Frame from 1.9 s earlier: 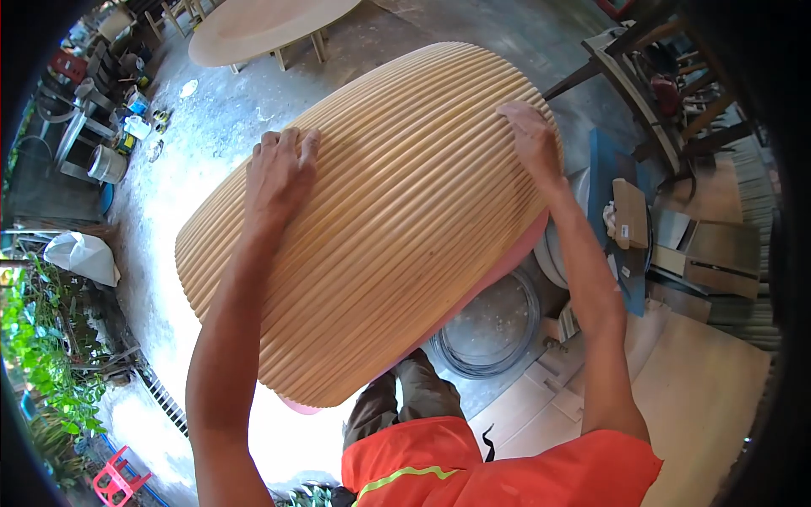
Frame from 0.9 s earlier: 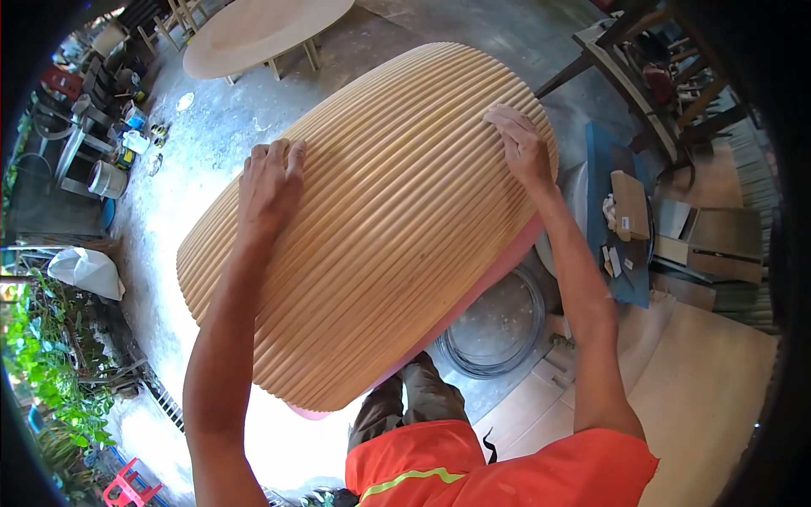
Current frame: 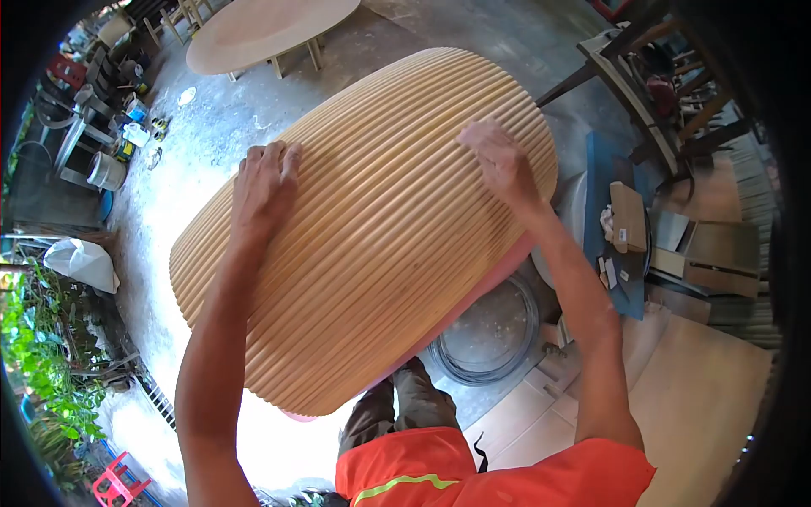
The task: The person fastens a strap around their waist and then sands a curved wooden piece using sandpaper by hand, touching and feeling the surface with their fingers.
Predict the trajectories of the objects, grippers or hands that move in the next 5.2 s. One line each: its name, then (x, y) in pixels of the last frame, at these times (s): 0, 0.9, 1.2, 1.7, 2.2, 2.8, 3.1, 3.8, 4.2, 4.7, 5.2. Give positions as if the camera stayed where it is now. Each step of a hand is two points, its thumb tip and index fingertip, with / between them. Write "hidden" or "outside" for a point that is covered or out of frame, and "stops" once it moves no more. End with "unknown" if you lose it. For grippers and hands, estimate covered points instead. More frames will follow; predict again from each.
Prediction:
small folded piece of sandpaper: (465, 134) (421, 166) (415, 172) (387, 196) (365, 209) (364, 211) (414, 169) (423, 167) (417, 173) (307, 262) (329, 259)
left hand: (293, 147)/(285, 144) (299, 146)/(288, 151) (300, 147)/(290, 147) (208, 236)/(195, 228) (203, 231)/(193, 222) (204, 231)/(194, 221) (200, 230)/(191, 222) (204, 234)/(194, 226) (201, 232)/(190, 222) (203, 233)/(194, 228) (160, 306)/(173, 294)
right hand: (493, 132)/(473, 125) (441, 173)/(422, 166) (436, 175)/(416, 166) (411, 205)/(387, 197) (391, 214)/(370, 205) (392, 219)/(369, 209) (427, 177)/(412, 165) (438, 184)/(417, 166) (433, 188)/(414, 172) (330, 275)/(308, 264) (349, 254)/(323, 251)

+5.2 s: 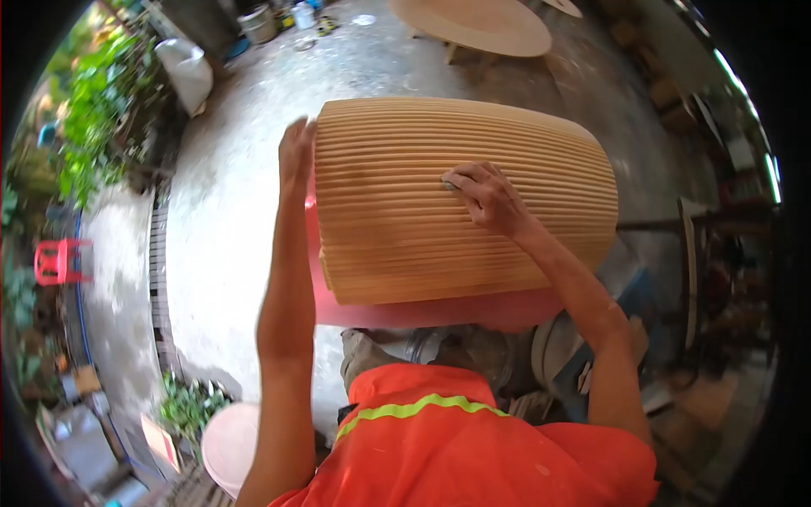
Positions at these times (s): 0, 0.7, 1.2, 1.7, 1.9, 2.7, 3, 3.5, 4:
small folded piece of sandpaper: (450, 181) (468, 210) (455, 174) (477, 176) (427, 177) (432, 173) (381, 177) (375, 181) (328, 179)
left hand: (311, 118)/(319, 122) (469, 221)/(461, 205) (451, 182)/(455, 172) (472, 182)/(476, 170) (432, 180)/(431, 175) (427, 182)/(430, 172) (370, 184)/(373, 173) (376, 188)/(381, 180) (325, 186)/(328, 178)
right hand: (462, 188)/(452, 173) (477, 217)/(462, 208) (535, 136)/(536, 124) stops

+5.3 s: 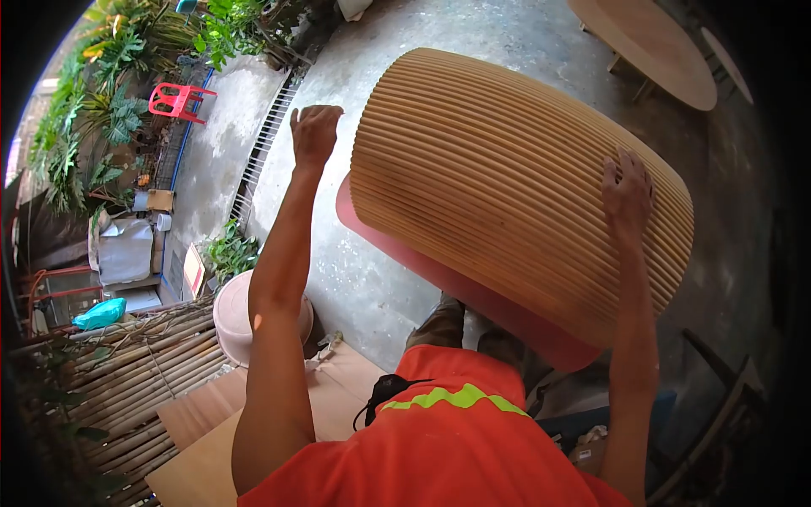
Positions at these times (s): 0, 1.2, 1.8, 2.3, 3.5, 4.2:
small folded piece of sandpaper: (337, 112) (420, 131) (457, 140) (419, 129) (452, 139) (476, 150)
left hand: (337, 112)/(342, 112) (410, 131)/(422, 131) (447, 138)/(451, 140) (428, 129)/(430, 129) (465, 152)/(472, 147) (479, 152)/(485, 149)

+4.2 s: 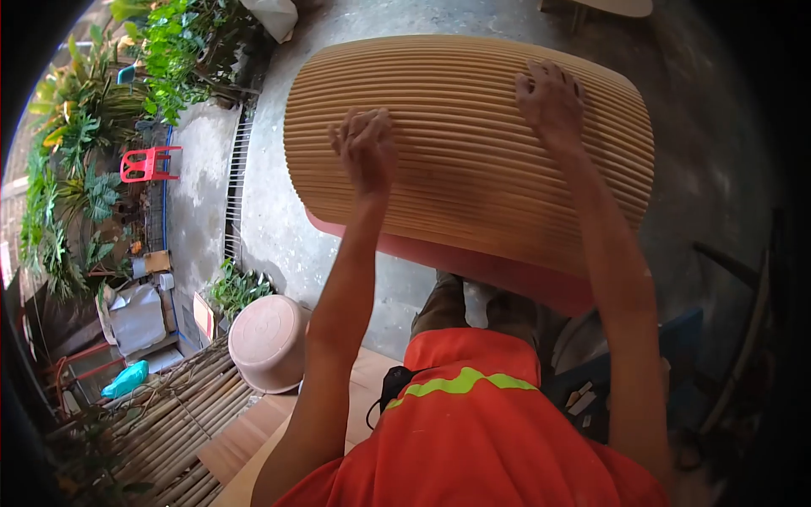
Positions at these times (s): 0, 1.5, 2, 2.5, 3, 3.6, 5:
small folded piece of sandpaper: (383, 117) (536, 128) (464, 119) (387, 111) (318, 116) (295, 119) (292, 122)
left hand: (385, 117)/(391, 112) (322, 54)/(322, 42) (329, 56)/(332, 48) (334, 57)/(339, 50) (337, 52)/(351, 47) stops
right hand: (525, 75)/(536, 61) (540, 137)/(536, 123) (498, 141)/(485, 119) (393, 124)/(386, 108) (325, 129)/(319, 114) (299, 132)/(295, 118) (295, 134)/(289, 123)

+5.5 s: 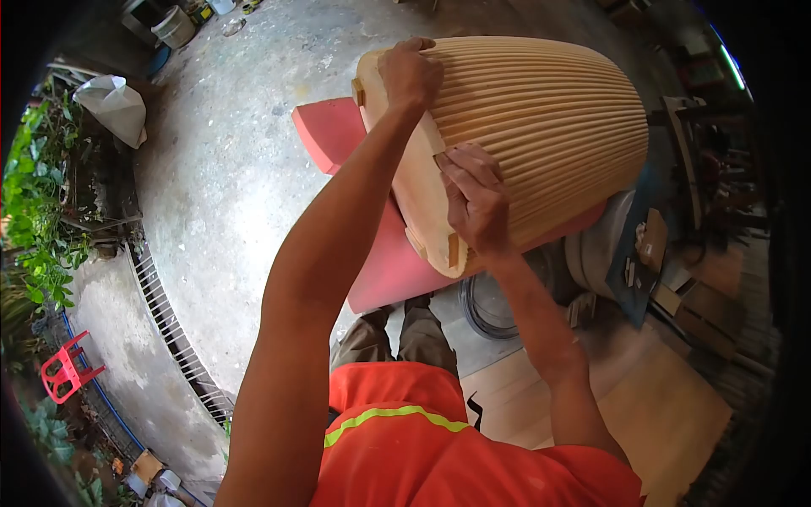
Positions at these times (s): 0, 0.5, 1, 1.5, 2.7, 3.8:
small folded piece of sandpaper: (441, 158) (489, 148) (508, 141) (494, 149) (447, 155) (504, 135)
left hand: (433, 60)/(433, 45) (435, 62)/(429, 53) (426, 60)/(427, 47) (425, 60)/(428, 48) (418, 53)/(426, 46) (474, 191)/(431, 169)
right hand: (450, 172)/(444, 165) (488, 160)/(482, 152) (486, 159)/(478, 151) (482, 163)/(474, 155) (458, 171)/(450, 157) (495, 146)/(490, 136)

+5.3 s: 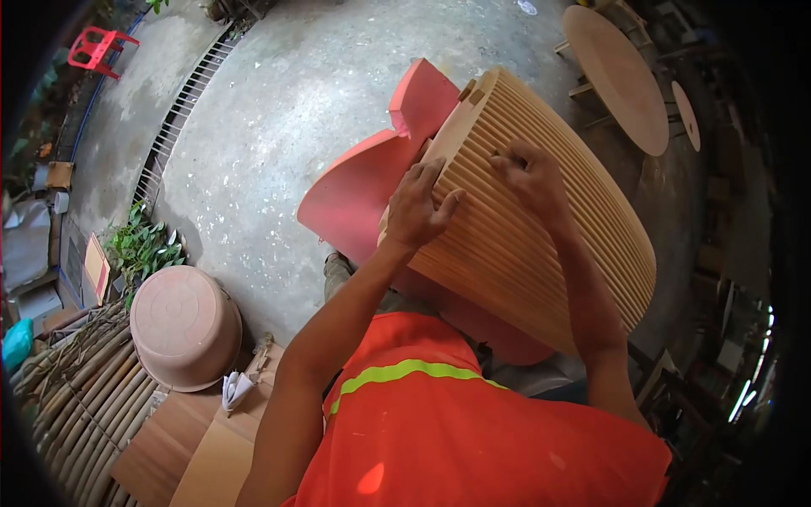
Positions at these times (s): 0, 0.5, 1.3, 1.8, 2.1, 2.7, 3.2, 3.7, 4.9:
small folded piece of sandpaper: (502, 156) (462, 127) (461, 200) (493, 154) (522, 177) (492, 156) (536, 190) (575, 227) (538, 188)
left hand: (458, 189)/(443, 156) (458, 191)/(442, 157) (458, 190)/(456, 185) (493, 157)/(488, 147) (520, 184)/(516, 175) (493, 159)/(483, 150) (534, 195)/(529, 187) (563, 224)/(563, 222) (527, 191)/(528, 190)
right hand: (491, 154)/(502, 161) (459, 135)/(472, 142) (482, 220)/(512, 196) (569, 261)/(583, 277) stops

